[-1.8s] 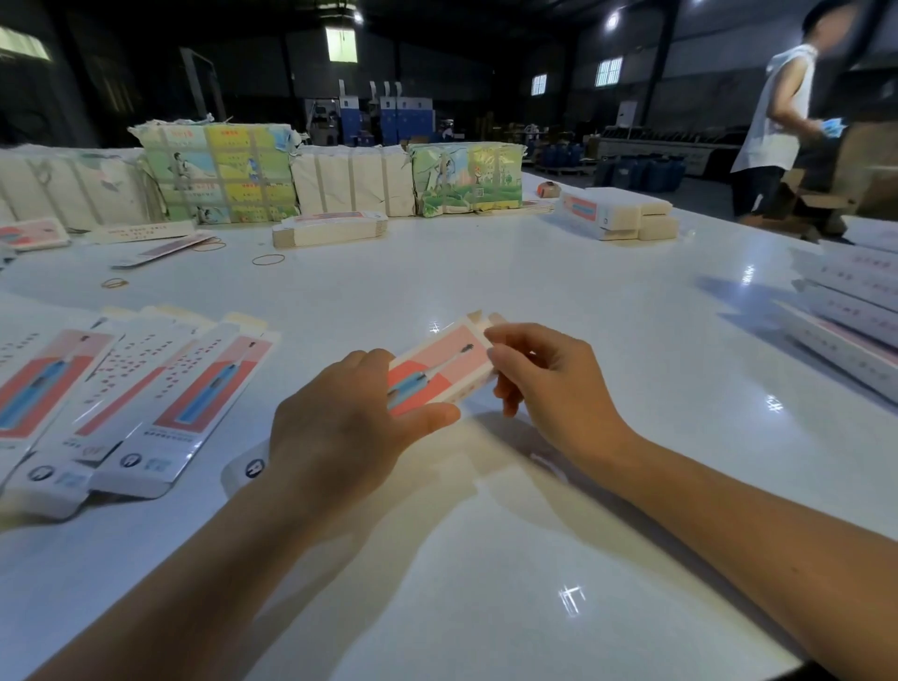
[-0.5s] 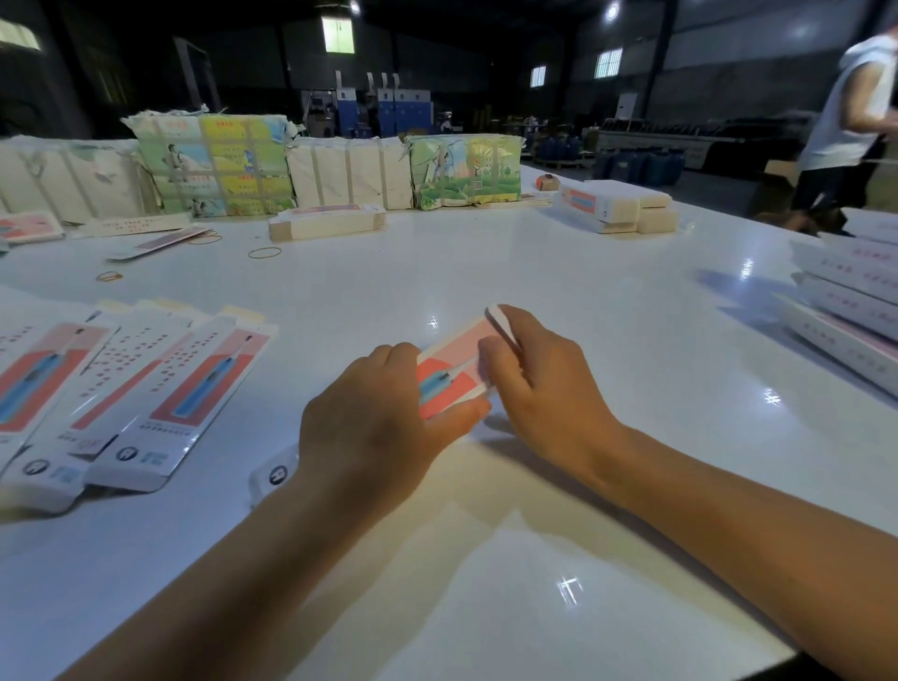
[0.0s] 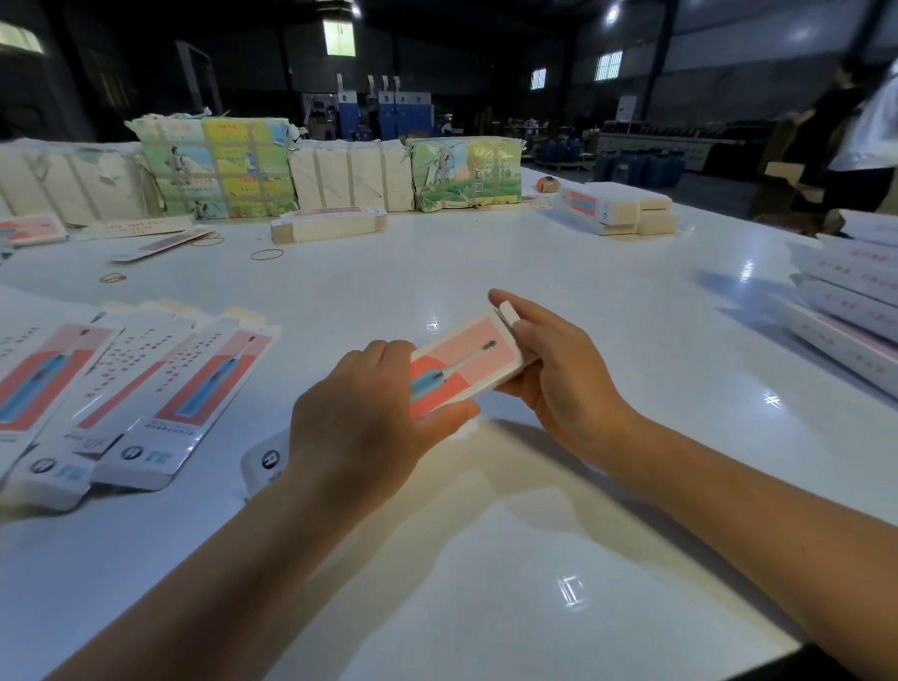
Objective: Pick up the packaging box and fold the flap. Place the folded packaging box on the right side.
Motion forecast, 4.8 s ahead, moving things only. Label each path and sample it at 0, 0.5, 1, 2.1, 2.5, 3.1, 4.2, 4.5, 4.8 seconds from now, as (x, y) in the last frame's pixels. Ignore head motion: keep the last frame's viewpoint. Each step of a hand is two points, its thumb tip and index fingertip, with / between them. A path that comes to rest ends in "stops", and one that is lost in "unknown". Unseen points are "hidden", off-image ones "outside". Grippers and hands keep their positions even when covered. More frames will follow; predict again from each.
pink and white toothbrush box: (407, 392) (410, 396) (389, 381) hidden hidden hidden hidden hidden hidden
pink and white toothbrush box: (194, 396) (194, 396) (194, 396) hidden hidden hidden (206, 387) (205, 381) (350, 357)
left hand: (474, 408)/(413, 352) (475, 414)/(412, 355) (449, 396)/(388, 349) unknown
right hand: (514, 325)/(483, 297) (515, 321)/(478, 313) (488, 325)/(487, 298) unknown

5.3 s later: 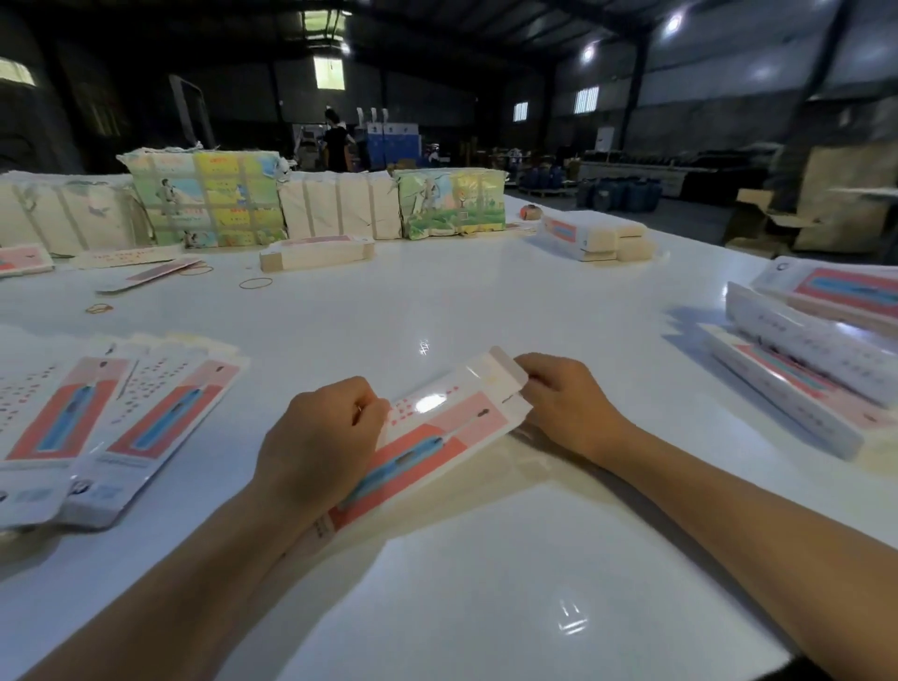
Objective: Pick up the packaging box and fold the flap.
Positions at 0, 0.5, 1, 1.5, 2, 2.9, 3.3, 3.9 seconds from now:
pink and white toothbrush box: (400, 452) (405, 435) (375, 406) (393, 428) (398, 429) (410, 436) (412, 424) (414, 428)
left hand: (380, 397)/(366, 430) (480, 454)/(415, 377) (440, 413)/(382, 372) (469, 436)/(410, 384) (476, 422)/(416, 389) (496, 421)/(435, 383) (497, 431)/(435, 368) (496, 437)/(434, 369)
right hand: (523, 378)/(507, 393) (509, 384)/(494, 381) (523, 358)/(503, 360) (495, 377)/(497, 320) (498, 374)/(472, 378) (491, 368)/(480, 379) (510, 360)/(478, 352) (510, 353)/(486, 369)

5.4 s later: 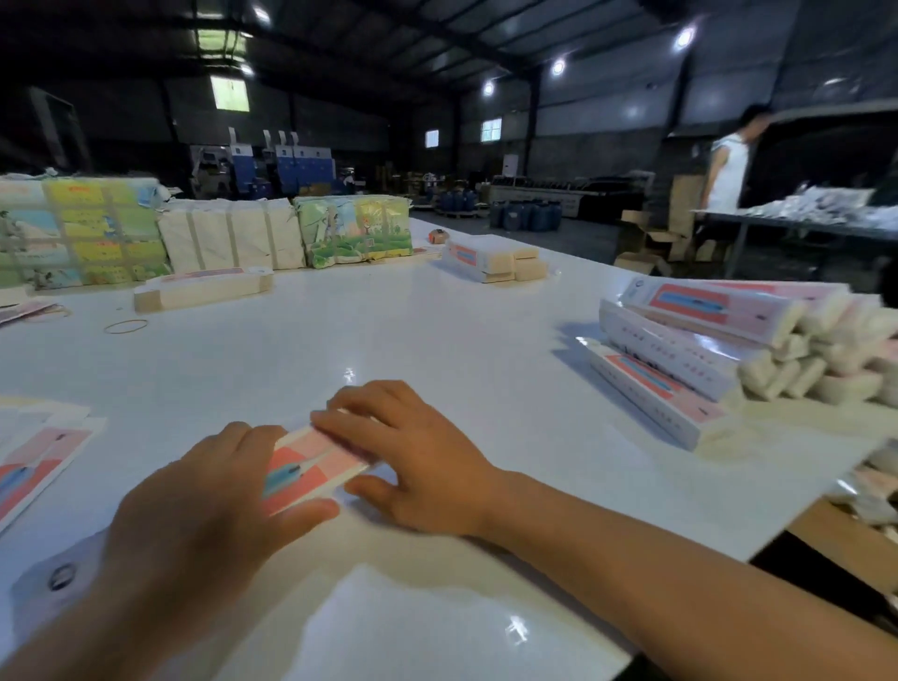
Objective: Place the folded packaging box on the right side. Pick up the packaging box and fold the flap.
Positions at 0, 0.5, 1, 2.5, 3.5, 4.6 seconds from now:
pink and white toothbrush box: hidden hidden hidden outside (194, 505) (202, 499)

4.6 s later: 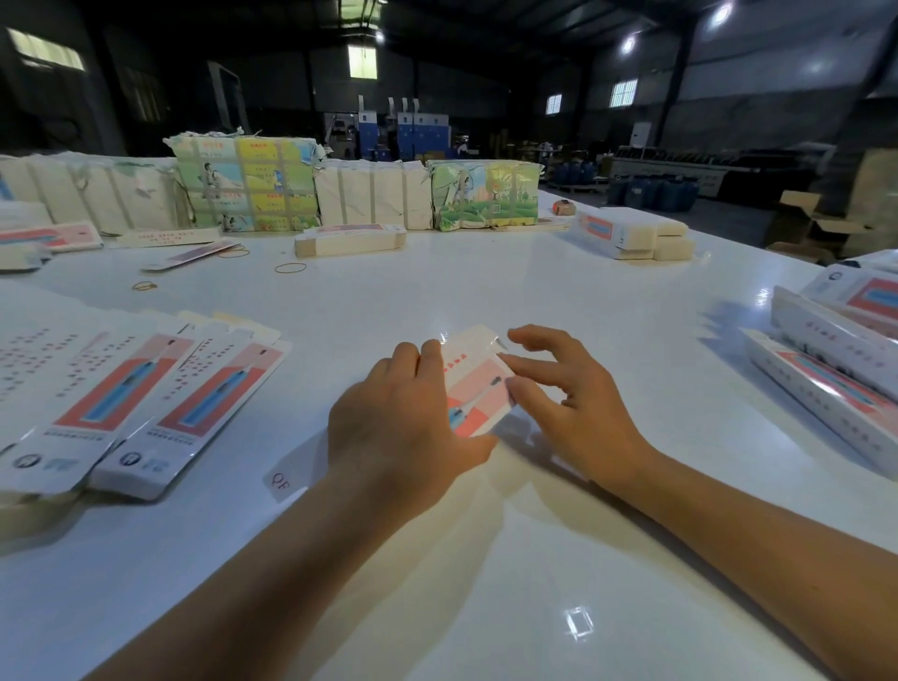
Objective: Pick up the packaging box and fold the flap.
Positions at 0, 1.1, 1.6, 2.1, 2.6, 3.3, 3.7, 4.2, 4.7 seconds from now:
pink and white toothbrush box: (414, 421) (405, 391) (409, 396) (409, 405) (419, 411) (431, 412) stops
left hand: (499, 421)/(439, 322) (478, 399)/(417, 374) (478, 405)/(420, 373) (491, 411)/(427, 375) (499, 415)/(436, 379) (509, 413)/(443, 379) (495, 407)/(436, 378) (504, 419)/(444, 365) (497, 427)/(435, 388)
right hand: (515, 368)/(486, 353) (547, 336)/(555, 322) (530, 359)/(529, 326) (518, 364)/(531, 313) (518, 374)/(502, 368) (515, 367)/(511, 346) (514, 355)/(500, 385) (541, 338)/(513, 341) (543, 360)/(514, 375)

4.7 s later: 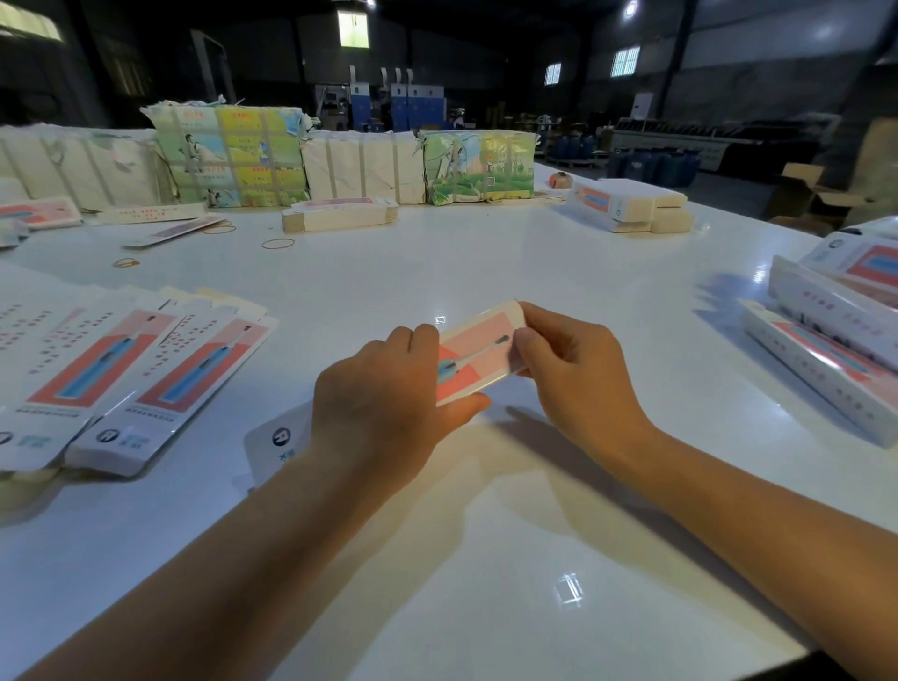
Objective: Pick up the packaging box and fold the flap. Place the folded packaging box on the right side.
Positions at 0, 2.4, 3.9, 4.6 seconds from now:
pink and white toothbrush box: (84, 369) hidden (52, 356) (403, 416)

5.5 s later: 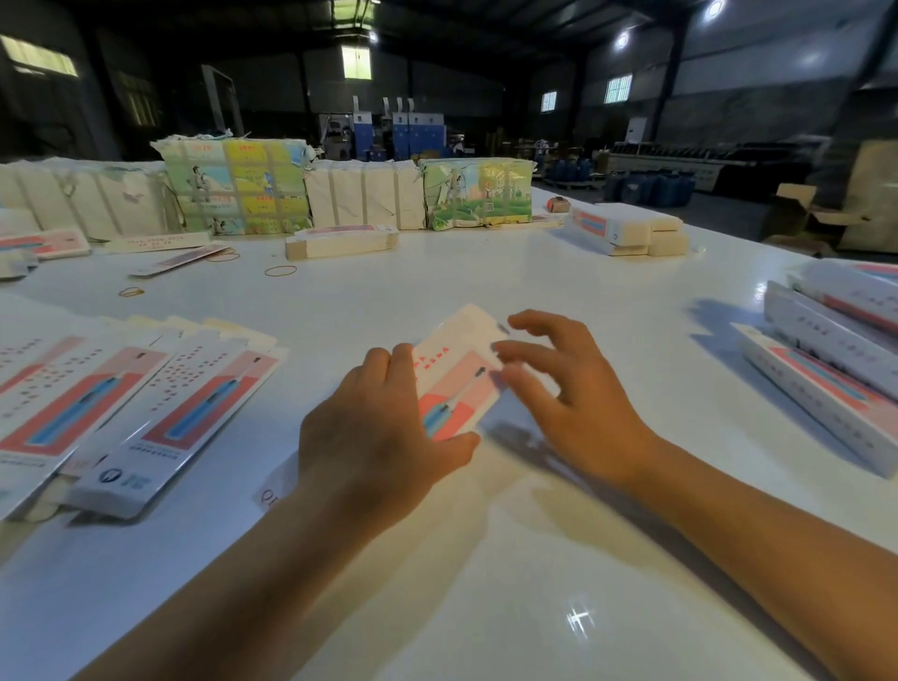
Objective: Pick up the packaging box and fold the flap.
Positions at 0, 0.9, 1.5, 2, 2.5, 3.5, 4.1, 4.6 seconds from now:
pink and white toothbrush box: (407, 414) (401, 407) (389, 395) (395, 405) (389, 408) (422, 410) stops
left hand: (477, 426)/(415, 343) (458, 438)/(423, 384) (443, 398)/(405, 380) (460, 417)/(421, 355) (460, 432)/(408, 383) (502, 422)/(449, 355) (479, 431)/(420, 381) (490, 426)/(427, 379)
right hand: (507, 362)/(490, 356) (492, 393)/(482, 396) (530, 340)/(523, 336) (505, 350)/(477, 347) (502, 382)/(498, 323) (509, 356)/(502, 377) (518, 344)/(495, 324) (527, 346)/(489, 330)

